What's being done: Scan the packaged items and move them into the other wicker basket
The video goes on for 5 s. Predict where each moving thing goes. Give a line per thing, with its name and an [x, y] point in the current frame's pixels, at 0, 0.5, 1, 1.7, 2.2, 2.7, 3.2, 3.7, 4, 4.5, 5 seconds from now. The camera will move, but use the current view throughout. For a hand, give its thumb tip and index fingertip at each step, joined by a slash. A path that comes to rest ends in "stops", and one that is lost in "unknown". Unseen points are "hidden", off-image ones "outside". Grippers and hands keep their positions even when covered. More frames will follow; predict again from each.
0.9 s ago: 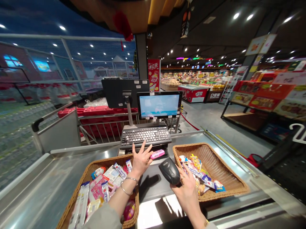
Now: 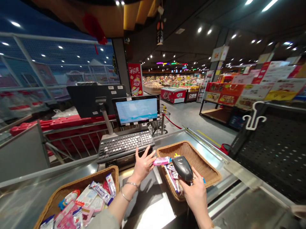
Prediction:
black handheld barcode scanner: [183, 169] [198, 171] [194, 170] [158, 171] [141, 177] [133, 183] [134, 183] [135, 183] [135, 183] [132, 184] [127, 188]
small pink candy pack: [161, 161] [174, 161] [170, 170] hidden hidden hidden hidden hidden hidden hidden hidden
orange-wrapped lollipop: hidden hidden hidden hidden hidden hidden hidden hidden [93, 218] [101, 199] [107, 184]
left hand: [155, 162]/[157, 159] [169, 161]/[171, 156] [162, 162]/[164, 153] [128, 180]/[129, 168] [100, 199]/[100, 186] [97, 224]/[98, 208] [103, 226]/[103, 222] [98, 220]/[103, 218] [87, 221]/[95, 222] [89, 208]/[93, 212] [97, 194]/[99, 196]
right hand: [180, 177]/[182, 172] [195, 178]/[198, 174] [191, 177]/[194, 174] [155, 180]/[158, 175] [139, 187]/[143, 182] [130, 194]/[134, 188] [132, 194]/[136, 189] [133, 194]/[137, 188] [133, 194]/[137, 187] [133, 195]/[133, 188] [131, 198]/[129, 194]

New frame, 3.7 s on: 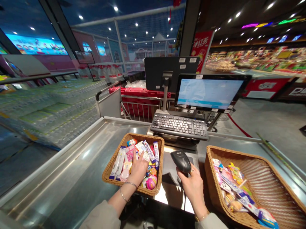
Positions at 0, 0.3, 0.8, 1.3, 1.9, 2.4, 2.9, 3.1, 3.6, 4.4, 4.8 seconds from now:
black handheld barcode scanner: [181, 162] [182, 161] [179, 160] [175, 161] [173, 160] [173, 159] [174, 160] [174, 160] [179, 161] [208, 168] [230, 177]
orange-wrapped lollipop: hidden [144, 162] [151, 155] [158, 147] [161, 145] [163, 143] [164, 142] [164, 142] [169, 143] [195, 146] [210, 152]
left hand: [147, 166]/[149, 166] [141, 161]/[145, 165] [144, 155]/[145, 158] [151, 150]/[152, 152] [154, 148]/[155, 150] [155, 147]/[156, 149] [156, 146]/[157, 148] [157, 146]/[157, 148] [161, 146]/[162, 148] [185, 147]/[186, 148] [200, 150]/[200, 151]
right hand: [179, 169]/[181, 166] [179, 169]/[181, 165] [179, 170]/[179, 164] [178, 171]/[176, 167] [178, 170]/[174, 164] [178, 170]/[174, 163] [179, 171]/[175, 163] [180, 171]/[175, 164] [185, 173]/[180, 165] [213, 182]/[211, 169] [229, 186]/[232, 177]

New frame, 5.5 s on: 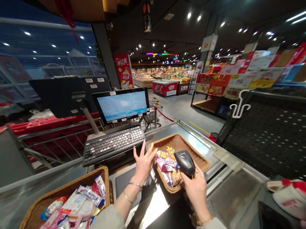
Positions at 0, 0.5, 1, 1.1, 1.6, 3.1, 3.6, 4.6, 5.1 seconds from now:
black handheld barcode scanner: [185, 163] [178, 160] [157, 163] [153, 164] [133, 175] [124, 186] [125, 186] [123, 187] [120, 188]
blue and red snack packet: hidden hidden hidden hidden hidden outside [93, 222] [81, 214] [83, 199]
left hand: [154, 156]/[157, 151] [146, 159]/[146, 149] [125, 172]/[124, 161] [121, 175]/[120, 164] [99, 198]/[97, 184] outside/[96, 219] outside [76, 223]/[77, 218] [75, 209]/[76, 204]
right hand: [181, 170]/[185, 166] [174, 166]/[178, 165] [154, 170]/[157, 167] [150, 172]/[154, 168] [131, 186]/[135, 179] [120, 199]/[126, 190] [121, 199]/[128, 190] [120, 199]/[126, 190] [121, 200]/[122, 190]

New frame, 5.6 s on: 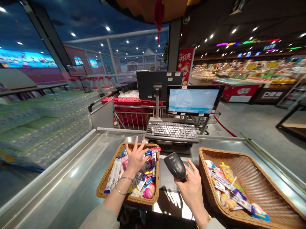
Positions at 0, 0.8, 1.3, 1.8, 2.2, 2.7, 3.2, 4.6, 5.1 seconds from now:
black handheld barcode scanner: [175, 166] [177, 165] [177, 166] [178, 167] [180, 166] [190, 167] [203, 172] [255, 193] [245, 185]
blue and red snack packet: [153, 151] [159, 148] [161, 148] [162, 148] [163, 148] [171, 148] [183, 150] [220, 166] [216, 183]
left hand: [148, 154]/[149, 151] [154, 150]/[156, 146] [157, 151]/[158, 146] [158, 151]/[160, 146] [159, 151]/[161, 146] [168, 151]/[169, 147] [180, 152]/[180, 148] [214, 160]/[223, 155] [208, 157]/[212, 147]
right hand: [178, 176]/[176, 172] [182, 177]/[178, 169] [183, 178]/[178, 169] [184, 179]/[179, 171] [186, 178]/[181, 169] [196, 180]/[192, 168] [206, 183]/[205, 172] [251, 201]/[259, 198] [244, 195]/[248, 190]

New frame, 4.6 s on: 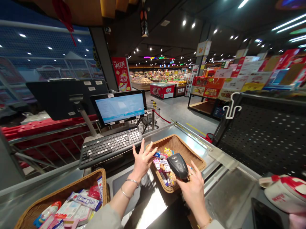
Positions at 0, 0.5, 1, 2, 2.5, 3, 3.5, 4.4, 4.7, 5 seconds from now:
black handheld barcode scanner: [178, 166] [172, 164] [153, 167] [120, 186] [112, 194] [109, 198] [108, 199] [113, 194] stops
blue and red snack packet: [162, 156] [162, 173] stops
left hand: [153, 156]/[156, 148] [147, 157]/[147, 146] [126, 170]/[124, 158] [87, 208]/[81, 194] outside/[67, 216] outside outside [73, 209]/[71, 206] [67, 214]/[64, 211] [59, 226]/[56, 217]
right hand: [177, 174]/[180, 168] [173, 173]/[175, 166] [151, 176]/[153, 168] [121, 198]/[121, 192] [114, 207]/[114, 203] [110, 210]/[110, 205] [109, 211]/[109, 206] [114, 205]/[114, 200] stops

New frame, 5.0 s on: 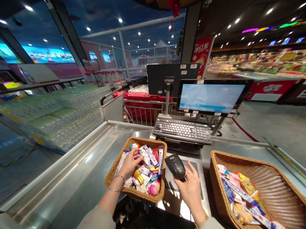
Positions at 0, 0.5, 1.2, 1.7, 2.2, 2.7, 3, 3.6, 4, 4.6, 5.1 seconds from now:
black handheld barcode scanner: [175, 166] [175, 166] [177, 166] [177, 165] [181, 166] [185, 165] [187, 166] [189, 168] [190, 167] [204, 169] [239, 183]
long white stick packet with blue ends: [128, 167] [135, 164] [144, 161] [153, 151] [166, 147] [173, 147] [175, 146] [177, 147] [177, 147] [189, 151] [220, 168]
left hand: [143, 157]/[141, 151] [136, 162]/[137, 152] [140, 163]/[141, 160] [146, 152]/[148, 149] [159, 149]/[159, 146] [164, 148]/[164, 145] [165, 148]/[166, 145] [168, 148]/[168, 145] [168, 148]/[169, 145] [177, 150]/[178, 146] [201, 160]/[204, 156]
right hand: [176, 175]/[175, 172] [175, 175]/[175, 172] [178, 175]/[177, 170] [179, 175]/[177, 170] [184, 177]/[182, 173] [188, 177]/[184, 173] [190, 178]/[187, 172] [193, 180]/[189, 172] [194, 181]/[190, 172] [206, 182]/[206, 171] [236, 191]/[244, 184]

